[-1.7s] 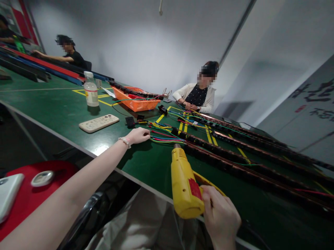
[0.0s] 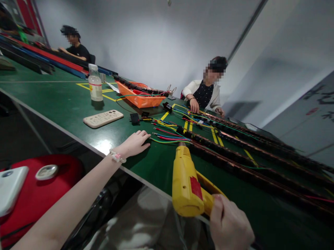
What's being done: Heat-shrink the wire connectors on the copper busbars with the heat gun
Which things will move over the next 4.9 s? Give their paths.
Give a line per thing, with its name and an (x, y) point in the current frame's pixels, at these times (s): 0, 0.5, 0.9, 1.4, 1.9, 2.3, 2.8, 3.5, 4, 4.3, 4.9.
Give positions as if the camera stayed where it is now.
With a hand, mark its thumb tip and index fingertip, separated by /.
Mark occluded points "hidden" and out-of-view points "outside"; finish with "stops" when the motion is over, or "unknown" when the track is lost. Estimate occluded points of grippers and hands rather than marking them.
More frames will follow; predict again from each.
yellow heat gun: (188, 185) (187, 184) (165, 180) (159, 180) (183, 184) (195, 185) (196, 185) (177, 184) (158, 179) (166, 180) (192, 186)
left hand: (150, 143)/(151, 136) (150, 142)/(154, 133) (148, 138)/(151, 139) (146, 137)/(150, 138) (151, 140)/(149, 141) (150, 140)/(151, 141) (150, 140)/(151, 138) (150, 138)/(149, 139) (146, 137)/(150, 139) (148, 138)/(149, 140) (148, 139)/(149, 138)
right hand: (217, 198)/(214, 197) (216, 197)/(212, 197) (193, 187)/(188, 192) (189, 182)/(183, 187) (214, 191)/(205, 192) (227, 198)/(220, 196) (225, 197)/(221, 199) (204, 194)/(201, 200) (186, 182)/(181, 188) (194, 183)/(189, 187) (222, 195)/(215, 196)

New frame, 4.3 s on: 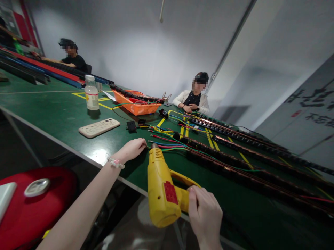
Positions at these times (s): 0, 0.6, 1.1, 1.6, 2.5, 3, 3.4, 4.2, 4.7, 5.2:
yellow heat gun: (164, 188) (190, 193) (198, 193) (195, 192) (163, 185) (159, 185) (169, 188) (198, 190) (191, 189) (170, 188)
left hand: (145, 146)/(146, 148) (145, 146)/(146, 145) (145, 145)/(147, 145) (147, 145)/(148, 143) (146, 145)/(149, 145) (144, 147)/(149, 141) (147, 147)/(150, 142) (147, 147)/(148, 148) (147, 147)/(149, 149) (147, 147)/(149, 142)
right hand: (192, 190)/(188, 195) (220, 201)/(214, 202) (230, 215)/(222, 197) (185, 217)/(205, 188) (150, 216)/(170, 179) (144, 226)/(167, 176) (158, 226)/(178, 181) (222, 217)/(220, 196) (207, 218)/(220, 203) (188, 210)/(199, 195)

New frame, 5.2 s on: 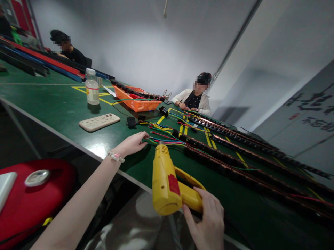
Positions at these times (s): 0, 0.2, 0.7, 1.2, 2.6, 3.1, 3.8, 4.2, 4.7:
yellow heat gun: (168, 182) (161, 180) (151, 177) (165, 180) (180, 181) (156, 181) (163, 184) (184, 184) (193, 183)
right hand: (184, 203)/(195, 190) (178, 201)/(189, 187) (167, 196)/(179, 181) (180, 199)/(191, 182) (204, 194)/(203, 200) (182, 187)/(180, 193) (190, 188)/(188, 192) (208, 194)/(207, 196) (220, 197)/(215, 198)

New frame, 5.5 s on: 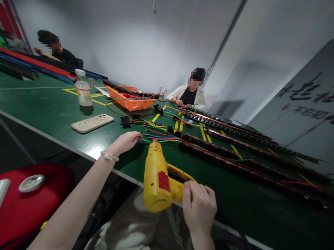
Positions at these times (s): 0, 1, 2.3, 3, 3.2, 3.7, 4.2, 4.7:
yellow heat gun: (159, 179) (163, 181) (174, 177) (148, 177) (149, 176) (174, 177) (186, 177) (172, 180)
right hand: (188, 184)/(183, 189) (192, 183)/(187, 186) (192, 184)/(191, 185) (170, 178)/(169, 184) (172, 176)/(170, 183) (201, 180)/(193, 182) (207, 183)/(204, 186) (192, 185)/(191, 188)

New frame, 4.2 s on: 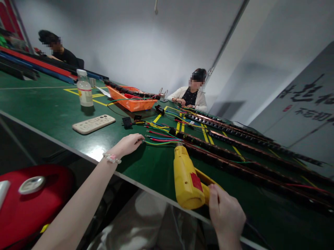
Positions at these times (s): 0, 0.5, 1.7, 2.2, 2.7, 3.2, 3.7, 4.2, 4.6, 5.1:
yellow heat gun: (189, 180) (175, 183) (170, 179) (189, 176) (197, 185) (209, 196) (212, 192) (200, 182) (187, 180) (162, 177)
green wire: (159, 144) (159, 143) (161, 142) (159, 143) (160, 145) (159, 146) (158, 145) (158, 141) (156, 141) (151, 140)
left hand: (142, 141)/(145, 140) (143, 138)/(146, 139) (141, 140)/(145, 137) (142, 141)/(145, 140) (142, 143)/(143, 143) (143, 143)/(142, 145) (144, 144)/(140, 148) (144, 141)/(139, 146) (141, 137)/(139, 142) (139, 137)/(139, 140)
right hand: (212, 187)/(208, 190) (197, 189)/(195, 192) (195, 181)/(189, 182) (210, 182)/(206, 183) (220, 192)/(215, 192) (236, 206)/(231, 202) (239, 194)/(229, 195) (215, 184)/(208, 183) (204, 183)/(198, 183) (178, 176)/(174, 180)

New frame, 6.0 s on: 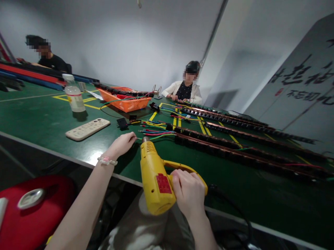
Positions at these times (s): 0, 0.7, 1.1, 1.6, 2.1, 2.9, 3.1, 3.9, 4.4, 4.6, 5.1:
yellow heat gun: (157, 178) (174, 175) (185, 170) (185, 172) (162, 175) (152, 175) (164, 174) (186, 170) (175, 174) (167, 175) (145, 176)
left hand: (137, 138)/(135, 141) (138, 141)/(140, 141) (136, 140)/(139, 142) (136, 138)/(138, 140) (134, 136)/(139, 134) (134, 137)/(139, 136) (134, 138)/(138, 137) (135, 138)/(137, 138) (135, 138)/(138, 140) (135, 139)/(138, 141) (134, 137)/(139, 135)
right hand: (176, 172)/(171, 180) (191, 170)/(186, 175) (200, 167)/(196, 171) (209, 177)/(205, 179) (188, 176)/(185, 181) (181, 170)/(175, 175) (191, 171)/(185, 174) (205, 185)/(203, 175) (184, 193)/(194, 177) (178, 191)/(186, 176) (156, 191)/(167, 173)

